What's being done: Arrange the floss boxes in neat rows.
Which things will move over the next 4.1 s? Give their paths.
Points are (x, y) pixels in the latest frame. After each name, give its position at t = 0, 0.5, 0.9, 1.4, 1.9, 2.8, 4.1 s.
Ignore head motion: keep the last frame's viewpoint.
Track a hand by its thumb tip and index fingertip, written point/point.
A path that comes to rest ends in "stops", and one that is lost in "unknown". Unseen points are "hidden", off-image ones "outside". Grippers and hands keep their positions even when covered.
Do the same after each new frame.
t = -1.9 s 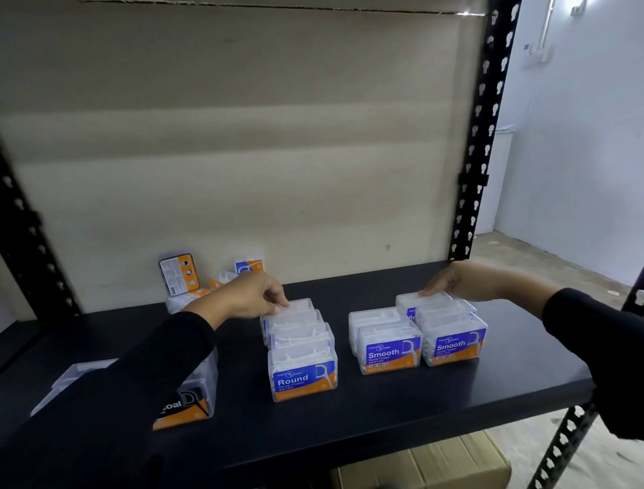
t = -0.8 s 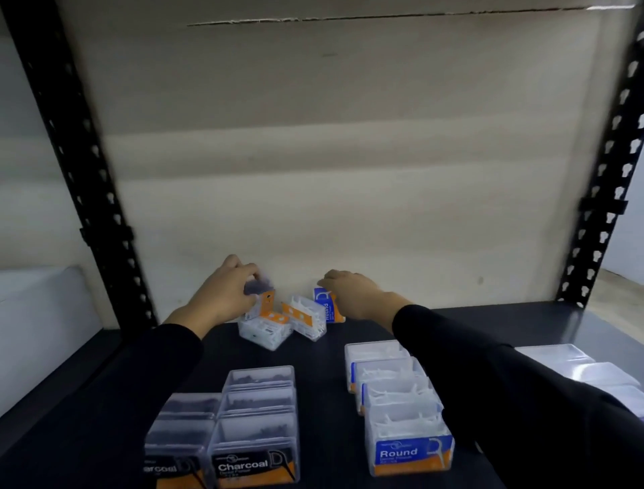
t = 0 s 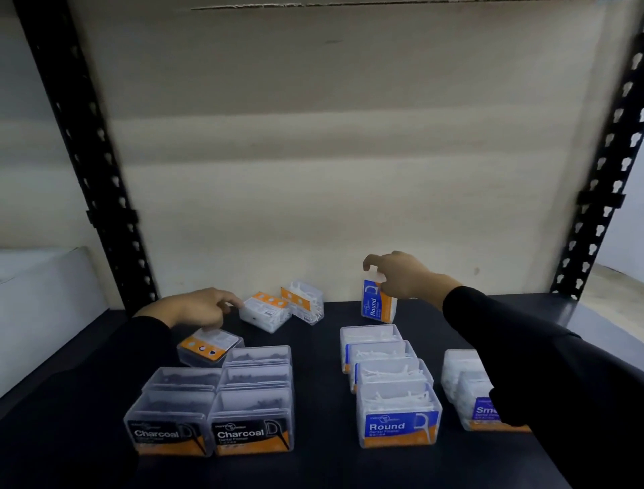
Charcoal floss box: (209, 348) (225, 347) (221, 341) (210, 346) (190, 364) (212, 355) (212, 355)
Round floss box: (378, 300) (389, 302) (387, 317) (376, 318) (367, 321) stops
Round floss box: (303, 302) (303, 302) (303, 302) (303, 302) (303, 302) (301, 300) (327, 303)
left hand: (204, 323)/(240, 311) (207, 370)/(235, 338) (222, 323)/(222, 334) (198, 341)/(222, 323) (175, 358)/(220, 356) (270, 335)/(282, 296) (271, 308)/(271, 292)
right hand: (379, 282)/(366, 265) (395, 286)/(378, 274) (411, 309)/(407, 299) (390, 309)/(378, 300) (385, 315)/(361, 318) (311, 300)/(308, 280) (342, 302)/(333, 285)

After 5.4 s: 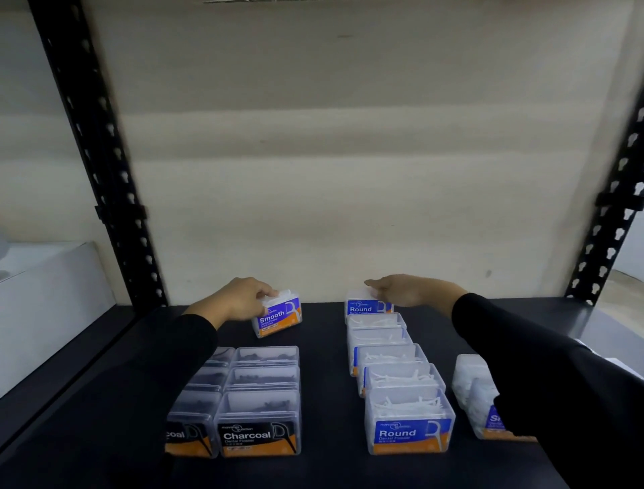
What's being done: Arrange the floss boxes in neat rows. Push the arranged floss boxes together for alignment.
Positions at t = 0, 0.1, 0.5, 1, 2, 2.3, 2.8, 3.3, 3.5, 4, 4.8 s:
Smooth floss box: (277, 314) (276, 314) (279, 314) (345, 305) (431, 311) (478, 331) (478, 347) (510, 351) (510, 351) (509, 344) (517, 326)
Smooth floss box: (489, 413) (489, 413) (489, 413) (489, 413) (489, 413) (489, 413) (489, 413) (489, 413) (508, 400) (520, 397) (563, 377)
Smooth floss box: (470, 368) (470, 368) (470, 368) (470, 368) (470, 368) (470, 368) (470, 368) (470, 368) (498, 363) (510, 362) (552, 349)
Smooth floss box: hidden hidden hidden hidden (597, 418) (597, 418) (597, 418) (597, 418) (588, 414) (586, 409) (621, 382)
Smooth floss box: hidden hidden hidden hidden (577, 377) (577, 377) (577, 377) (577, 377) (580, 378) (580, 372) (604, 352)
Smooth floss box: hidden hidden hidden hidden (536, 355) (536, 355) (536, 355) (536, 355) (536, 355) (559, 348) (580, 331)
left hand: (267, 307)/(274, 286) (264, 306)/(275, 287) (265, 309)/(276, 289) (334, 298)/(345, 286) (419, 348)/(396, 309) (424, 350)/(396, 310) (421, 349)/(394, 311) (537, 409)/(492, 321) (575, 451)/(513, 333) (575, 432)/(517, 334) (605, 403)/(544, 315)
right hand: (373, 293)/(367, 282) (380, 297)/(370, 284) (389, 302)/(367, 299) (384, 285)/(370, 282) (457, 301)/(445, 296) (515, 319)/(491, 313) (516, 345)/(482, 334) (590, 413)/(534, 322) (620, 462)/(564, 331) (594, 435)/(586, 331) (624, 411)/(603, 312)

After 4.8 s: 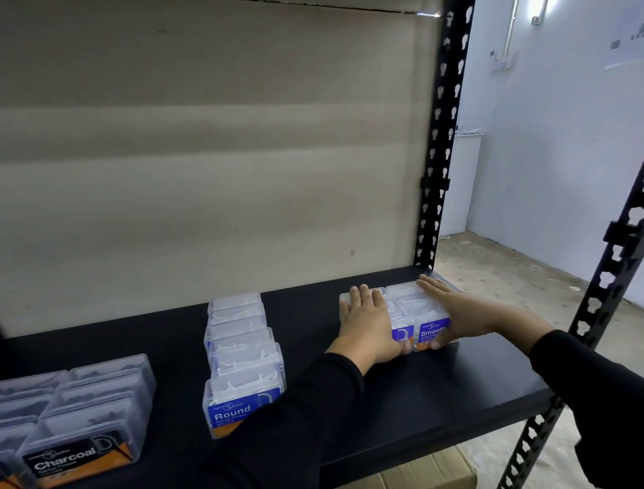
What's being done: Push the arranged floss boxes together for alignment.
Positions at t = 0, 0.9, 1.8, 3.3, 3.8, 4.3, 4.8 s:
Round floss box: (243, 405) (243, 405) (243, 405) (229, 415) (217, 406) (238, 375) (242, 379)
Round floss box: (247, 362) (247, 362) hidden (241, 383) (228, 363) (243, 345) (246, 347)
Round floss box: (240, 343) (240, 343) hidden (254, 349) (288, 354) (288, 356) (287, 363)
Round floss box: (236, 328) (236, 328) (236, 328) (253, 327) (272, 324) (273, 328) (272, 333)
Smooth floss box: (399, 331) (401, 330) hidden (352, 345) stops
Smooth floss box: (390, 310) (393, 309) (370, 310) stops
left hand: (412, 345)/(377, 283) (422, 338)/(374, 283) (318, 342)/(299, 285) (213, 423)/(234, 344) (208, 402)/(211, 342) (220, 379)/(230, 323) (237, 375)/(240, 323)
right hand: (427, 348)/(418, 273) (426, 347)/(418, 272) (320, 367)/(309, 296) (261, 350)/(252, 328) (283, 373)/(272, 318) (286, 362)/(272, 311) (280, 361)/(271, 316)

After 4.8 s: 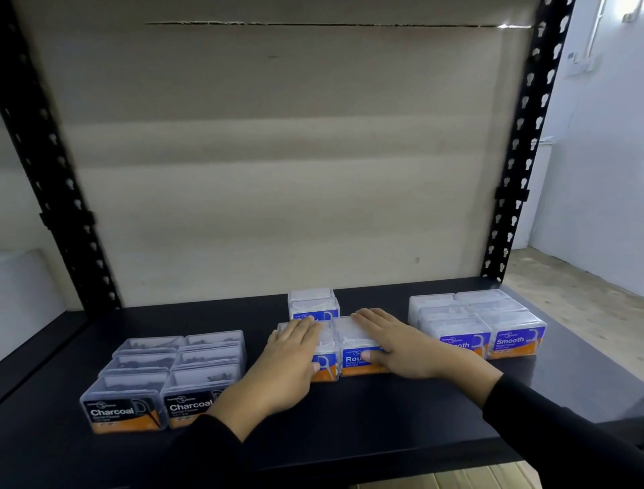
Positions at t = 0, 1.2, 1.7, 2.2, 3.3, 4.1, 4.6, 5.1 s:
Round floss box: (314, 309) (329, 314) (352, 315) (345, 316) (350, 310) (348, 310) (349, 310) (357, 309)
Round floss box: (311, 295) (301, 304) (302, 319) (316, 320) (325, 312) (324, 312) (322, 312) (309, 314)
Round floss box: (322, 364) (309, 374) (309, 374) (310, 374) (329, 356) (332, 354) (331, 354) (321, 357)
Round floss box: (324, 336) (306, 341) (306, 341) (318, 338) (331, 329) (332, 328) (332, 328) (320, 328)
Round floss box: (361, 355) (373, 361) (373, 361) (367, 363) (367, 355) (367, 354) (368, 353) (377, 352)
Round floss box: (348, 326) (362, 331) (362, 331) (354, 332) (357, 326) (356, 325) (356, 324) (366, 322)
left hand: (321, 359)/(322, 313) (291, 306)/(303, 296) (286, 322)/(297, 317) (334, 379)/(320, 303) (353, 366)/(330, 301) (355, 364)/(332, 301) (353, 367)/(330, 301) (191, 395)/(193, 301)
right hand: (358, 352)/(348, 310) (337, 306)/(330, 297) (362, 306)/(358, 312) (359, 387)/(350, 304) (354, 373)/(351, 299) (354, 371)/(352, 297) (356, 374)/(353, 299) (229, 416)/(244, 317)

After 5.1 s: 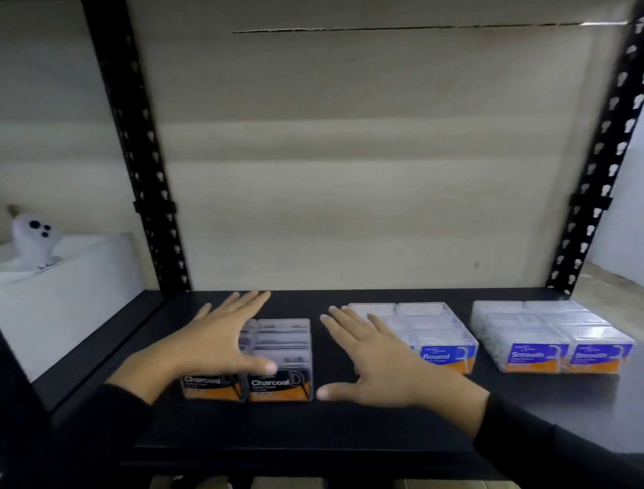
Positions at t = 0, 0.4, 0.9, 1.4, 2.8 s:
Charcoal floss box: (233, 323) (236, 323) (245, 314) (252, 309) (253, 315)
Charcoal floss box: (280, 379) (267, 377) (275, 362) (278, 356) (276, 364)
Charcoal floss box: (212, 384) (219, 378) (232, 362) (236, 356) (236, 364)
Charcoal floss box: (281, 341) (266, 340) (274, 327) (277, 322) (276, 328)
Charcoal floss box: (283, 326) (269, 325) (277, 315) (281, 309) (281, 316)
Charcoal floss box: (230, 337) (230, 338) (241, 326) (247, 321) (247, 328)
left hand: (279, 371)/(272, 287) (230, 406)/(233, 309) (246, 381)/(245, 302) (250, 371)/(249, 298) (254, 387)/(251, 306)
right hand: (318, 393)/(320, 305) (263, 395)/(274, 313) (270, 378)/(283, 307) (273, 369)/(283, 302) (265, 377)/(282, 307)

